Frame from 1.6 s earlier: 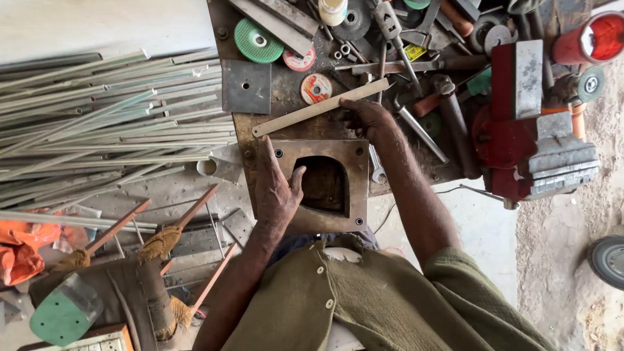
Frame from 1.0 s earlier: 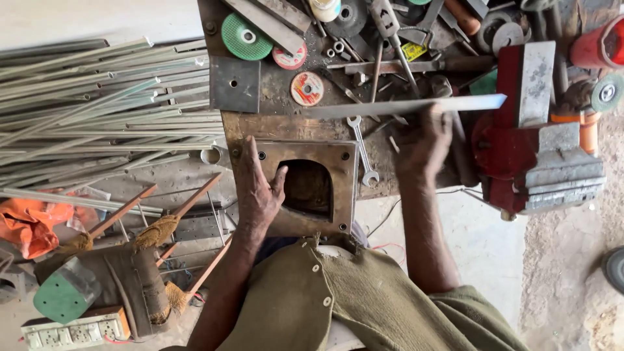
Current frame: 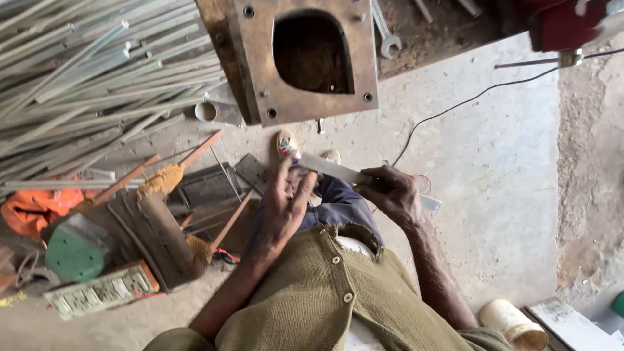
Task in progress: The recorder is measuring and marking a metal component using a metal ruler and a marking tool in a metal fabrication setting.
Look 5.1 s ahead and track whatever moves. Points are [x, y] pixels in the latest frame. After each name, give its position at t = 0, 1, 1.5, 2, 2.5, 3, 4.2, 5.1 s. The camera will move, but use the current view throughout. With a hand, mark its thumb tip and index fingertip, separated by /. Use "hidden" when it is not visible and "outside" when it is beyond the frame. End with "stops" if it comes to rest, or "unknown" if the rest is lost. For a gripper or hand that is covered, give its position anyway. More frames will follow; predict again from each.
steel ruler: [366, 180] [362, 128] [365, 136] [362, 142] [359, 145] [359, 145] [377, 129] [376, 124]
left hand: [311, 175]/[294, 149] [282, 147]/[282, 135] [288, 157]/[284, 142] [297, 171]/[290, 156] [302, 176]/[297, 164] [303, 175]/[299, 163] [291, 152]/[285, 141] [291, 147]/[286, 139]
right hand: [359, 189]/[365, 174] [373, 130]/[385, 119] [380, 135]/[394, 124] [373, 138]/[392, 127] [372, 142]/[389, 127] [371, 143]/[387, 128] [386, 133]/[402, 118] [385, 129]/[400, 115]

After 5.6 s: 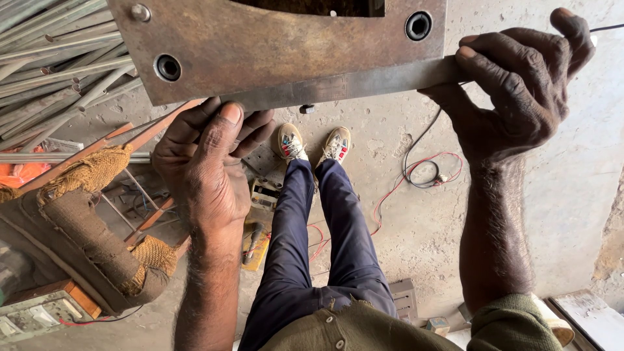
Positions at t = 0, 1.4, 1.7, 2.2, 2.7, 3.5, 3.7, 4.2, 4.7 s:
steel ruler: [405, 76] [405, 80] [407, 80] [385, 175] [325, 260] outside outside outside [560, 18]
small metal marking tool: hidden hidden hidden outside outside outside outside outside [568, 138]
left hand: [229, 116]/[220, 97] [230, 117]/[224, 103] [232, 115]/[227, 101] [326, 194]/[329, 173] [269, 280]/[300, 246] outside outside outside outside
right hand: [421, 89]/[455, 61] [429, 126]/[463, 117] [468, 92]/[434, 90] [421, 169]/[408, 168] [391, 230]/[384, 225] outside outside outside [545, 175]/[527, 140]

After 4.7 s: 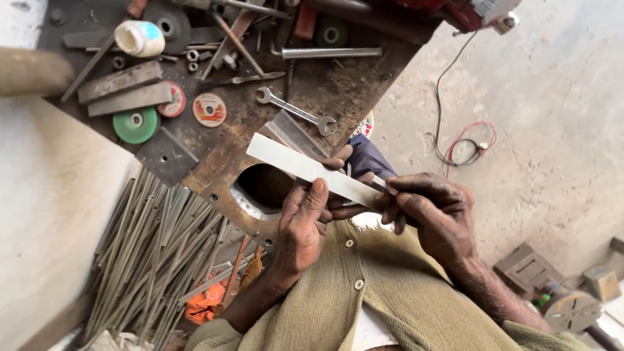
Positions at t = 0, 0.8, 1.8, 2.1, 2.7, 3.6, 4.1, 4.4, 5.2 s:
steel ruler: [336, 182] [361, 170] [364, 162] [364, 161] [362, 162] [360, 169] [360, 170] stops
small metal marking tool: [392, 189] [407, 178] [392, 173] [391, 172] [390, 171] [391, 181] [394, 176] [390, 183] [392, 179]
left hand: [316, 180]/[340, 162] [345, 166]/[349, 145] [351, 161]/[359, 144] [352, 160]/[358, 144] [350, 159]/[357, 144] [349, 172]/[355, 155] [350, 173]/[355, 156] [351, 173]/[356, 155] [350, 177]/[354, 160]
right hand: [407, 197]/[393, 184] [413, 184]/[406, 178] [397, 180]/[392, 171] [395, 178]/[388, 171] [392, 181]/[387, 169] [391, 196]/[394, 177] [392, 192]/[398, 172] [390, 201]/[392, 180] [391, 191]/[394, 176]

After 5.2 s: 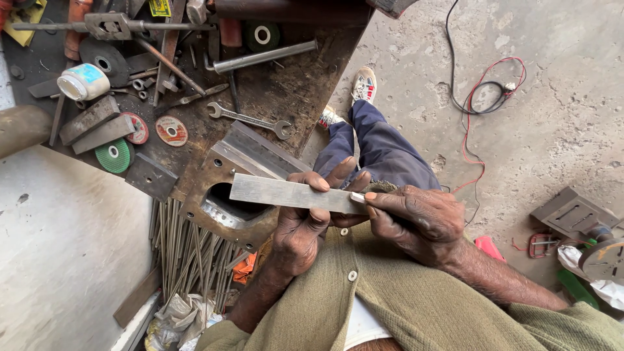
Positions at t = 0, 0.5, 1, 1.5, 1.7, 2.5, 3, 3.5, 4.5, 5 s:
steel ruler: [331, 200] [332, 201] [324, 201] [326, 202] [352, 185] [358, 208] [345, 217] [330, 190] [322, 182] [322, 184]
small metal marking tool: [368, 201] [364, 210] [388, 181] [387, 152] [371, 132] [370, 153] [371, 147] [371, 142] [357, 117] hidden
left hand: [323, 206]/[327, 184] [321, 206]/[325, 185] [311, 207]/[315, 186] [309, 215]/[305, 195] [301, 224]/[296, 209] [315, 249]/[312, 240] [302, 253]/[298, 244] [287, 237]/[280, 228] [278, 234]/[267, 229] [279, 236]/[269, 231]
right hand: [372, 209]/[372, 195] [370, 216]/[366, 202] [397, 188]/[395, 177] [397, 164]/[391, 150] [378, 140]/[372, 137] [377, 159]/[369, 159] [444, 132]/[436, 110] [383, 144]/[372, 133] [383, 129]/[374, 116] [378, 132]/[368, 116]

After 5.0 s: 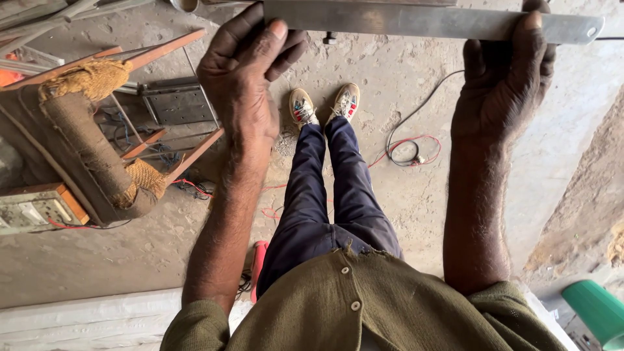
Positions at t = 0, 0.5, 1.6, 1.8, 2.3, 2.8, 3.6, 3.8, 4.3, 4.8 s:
steel ruler: [433, 21] [433, 32] hidden hidden hidden hidden [401, 71] [397, 88] [402, 112] [411, 122]
small metal marking tool: hidden hidden hidden hidden hidden hidden hidden [477, 63] [470, 78] [477, 83]
left hand: [275, 30]/[262, 6] [273, 27]/[267, 13] [272, 28]/[268, 35] [270, 32]/[263, 52] [264, 32]/[259, 41] [261, 36]/[251, 53] [261, 91]/[250, 75] [261, 119]/[250, 99] [272, 163]/[260, 141] [280, 177]/[266, 157]
right hand: [544, 31]/[541, 10] [540, 46]/[534, 41] [538, 55]/[532, 50] [525, 58]/[519, 56] [544, 46]/[536, 45] [542, 44]/[537, 39] [506, 74]/[498, 59] [498, 84]/[489, 66] [495, 97]/[478, 86] [500, 102]/[484, 92]

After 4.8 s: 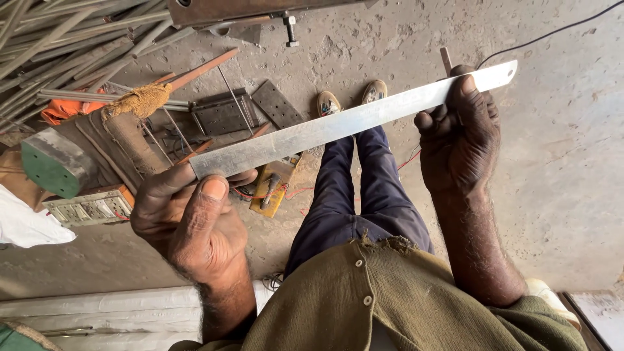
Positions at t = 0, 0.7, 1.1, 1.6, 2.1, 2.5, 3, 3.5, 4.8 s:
steel ruler: [356, 119] [362, 153] [251, 260] [67, 96] outside outside outside outside outside
small metal marking tool: [448, 66] [439, 69] [187, 250] [277, 37] outside outside outside outside outside
left hand: [214, 185]/[192, 168] [220, 244]/[198, 235] [266, 310]/[194, 231] [52, 88]/[40, 53] outside outside outside outside outside
right hand: [475, 84]/[459, 75] [484, 84]/[451, 76] [209, 249]/[199, 223] [59, 15]/outside outside outside outside outside outside

